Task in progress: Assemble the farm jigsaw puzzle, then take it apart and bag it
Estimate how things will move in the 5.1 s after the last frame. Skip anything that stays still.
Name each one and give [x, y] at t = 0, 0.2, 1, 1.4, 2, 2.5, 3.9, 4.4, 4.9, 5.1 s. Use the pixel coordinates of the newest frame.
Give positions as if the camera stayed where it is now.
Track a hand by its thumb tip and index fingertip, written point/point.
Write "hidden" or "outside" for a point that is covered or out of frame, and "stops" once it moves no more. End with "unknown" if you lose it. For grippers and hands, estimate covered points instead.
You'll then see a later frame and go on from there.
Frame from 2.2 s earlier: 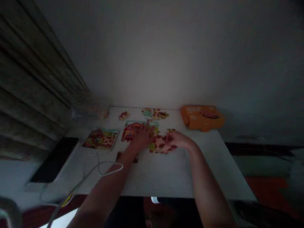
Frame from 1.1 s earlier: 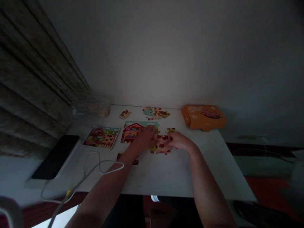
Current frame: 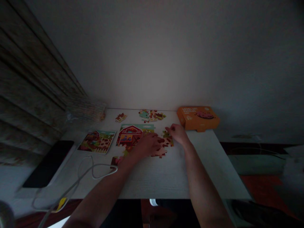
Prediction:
cow-spotted edge puzzle piece: [152, 115] [152, 115] [152, 114] [150, 110] [161, 127] [166, 126] [167, 150] stops
left hand: [159, 145]/[161, 140] [152, 125]/[154, 122] [150, 117]/[153, 110] [150, 111]/[149, 110] [162, 131]/[160, 130] [159, 143]/[156, 132] [156, 139]/[151, 129] [153, 133]/[150, 126] [149, 124]/[153, 119] [148, 125]/[152, 119]
right hand: [166, 128]/[170, 132] [168, 126]/[173, 132] [167, 127]/[171, 132] [166, 126]/[171, 131] [163, 127]/[163, 124] [168, 124]/[170, 124] [166, 138]/[170, 139] [164, 137]/[168, 136] [164, 132]/[168, 134] [163, 131]/[166, 134]

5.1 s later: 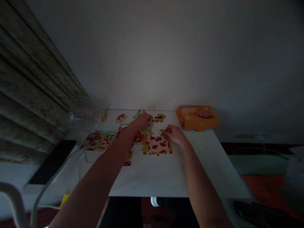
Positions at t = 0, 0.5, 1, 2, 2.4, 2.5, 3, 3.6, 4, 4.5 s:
fence puzzle piece: [152, 120] [151, 120] [156, 133] [158, 161] [157, 163] [157, 163] [155, 161] [155, 160] [156, 162] [157, 164]
left hand: [148, 125]/[152, 119] [149, 124]/[151, 119] [150, 137]/[152, 131] [149, 158]/[150, 148] [151, 166]/[156, 156] [151, 165]/[156, 156] [151, 164]/[155, 156] [151, 164]/[156, 156] [152, 166]/[157, 159] [122, 123]/[120, 116]
right hand: [163, 131]/[166, 133] [160, 130]/[162, 129] [158, 131]/[158, 129] [160, 154]/[160, 152] [160, 161]/[158, 156] [158, 162]/[157, 157] [156, 164]/[154, 158] [156, 164]/[155, 159] [159, 162]/[157, 157] [160, 161]/[159, 159]

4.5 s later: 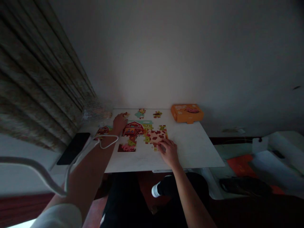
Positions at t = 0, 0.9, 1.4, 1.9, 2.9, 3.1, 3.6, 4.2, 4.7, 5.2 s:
fence corner puzzle piece: [124, 117] [160, 139] [163, 145] [164, 147] stops
fence and grass puzzle piece: hidden [126, 115] [126, 115] [126, 115] [126, 115] [126, 115] [127, 115] [127, 115] [148, 150] [146, 153]
left hand: [127, 119]/[124, 114] [149, 138]/[151, 133] [158, 150]/[160, 143] [159, 151]/[162, 146] [158, 151]/[162, 148] [158, 151]/[164, 148] [129, 119]/[127, 113] [129, 118]/[126, 113] [143, 153]/[146, 149] [143, 157]/[145, 151]
right hand: [159, 145]/[158, 144] [163, 142]/[163, 139] [164, 143]/[163, 140] [166, 146]/[165, 143] [163, 150]/[161, 147] [163, 150]/[161, 146] [163, 150]/[161, 146] [164, 150]/[164, 146] [160, 152]/[159, 149] [151, 156]/[148, 155]

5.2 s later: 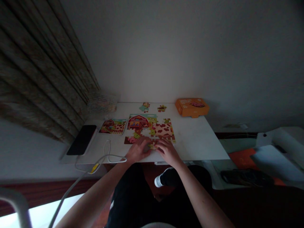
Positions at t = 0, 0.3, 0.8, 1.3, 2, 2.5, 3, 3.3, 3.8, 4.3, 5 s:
animal face puzzle piece: [146, 105] [146, 105] [146, 105] [146, 105] [146, 105] [146, 105] [147, 106] [151, 111] [152, 140] [137, 134] [131, 133]
left hand: [149, 149]/[151, 143] [147, 145]/[148, 140] [148, 145]/[151, 143] [151, 148]/[155, 142] [151, 146]/[152, 139] [151, 145]/[151, 139] [150, 145]/[151, 138] [150, 144]/[152, 137] [151, 146]/[153, 136] [144, 142]/[145, 134] [131, 137]/[133, 133]
right hand: [157, 148]/[154, 147] [157, 145]/[154, 143] [157, 143]/[153, 141] [158, 143]/[153, 140] [151, 113]/[150, 110] [148, 107]/[147, 104] [149, 107]/[149, 107] [152, 113]/[152, 114] [153, 142]/[153, 135] [154, 141]/[154, 138] [154, 141]/[153, 141]

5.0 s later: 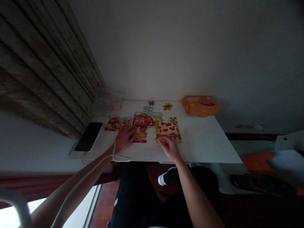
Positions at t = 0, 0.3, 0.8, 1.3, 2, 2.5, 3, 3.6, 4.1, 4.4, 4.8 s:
brown and yellow-green puzzle piece: [168, 107] [168, 107] [168, 107] [168, 107] [168, 107] [168, 108] [171, 111] [169, 121] [157, 135] [155, 137] [156, 139]
left hand: [136, 135]/[138, 131] [135, 135]/[138, 132] [136, 136]/[139, 132] [137, 137]/[141, 130] [137, 137]/[141, 131] [137, 137]/[141, 131] [136, 136]/[140, 131] [137, 136]/[141, 130] [138, 136]/[141, 130] [143, 139]/[147, 132] [153, 143]/[158, 136]
right hand: [159, 141]/[158, 141] [158, 141]/[157, 141] [158, 141]/[157, 141] [159, 140]/[158, 142] [171, 113]/[170, 111] [164, 110]/[166, 107] [169, 109]/[172, 109] [170, 120]/[171, 119] [160, 135]/[159, 134] stops

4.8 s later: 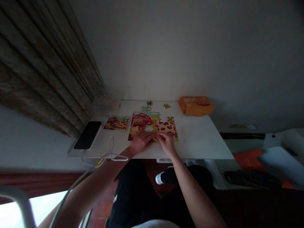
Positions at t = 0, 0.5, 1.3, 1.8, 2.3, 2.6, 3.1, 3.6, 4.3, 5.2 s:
brown and yellow-green puzzle piece: [154, 137] [153, 138] [148, 138] [148, 138] [149, 138] [149, 138] [149, 138] [149, 138] [149, 138] hidden
red and teal puzzle piece: [150, 103] [150, 103] [150, 103] [150, 103] [150, 103] [150, 103] [150, 103] [150, 103] [154, 101] [153, 120]
left hand: [151, 141]/[156, 135] [150, 141]/[155, 137] [141, 135]/[144, 132] [144, 134]/[146, 131] [144, 135]/[146, 130] [145, 134]/[146, 129] [146, 119]/[147, 117] [152, 102]/[148, 102] [156, 103]/[155, 99] [146, 111]/[147, 109]
right hand: [157, 135]/[155, 134] [158, 135]/[155, 136] [150, 141]/[148, 138] [149, 143]/[146, 140] [150, 140]/[149, 140] [158, 128]/[158, 123] [163, 114]/[164, 114] [167, 111]/[167, 113] [168, 111]/[167, 110] [155, 120]/[154, 119]

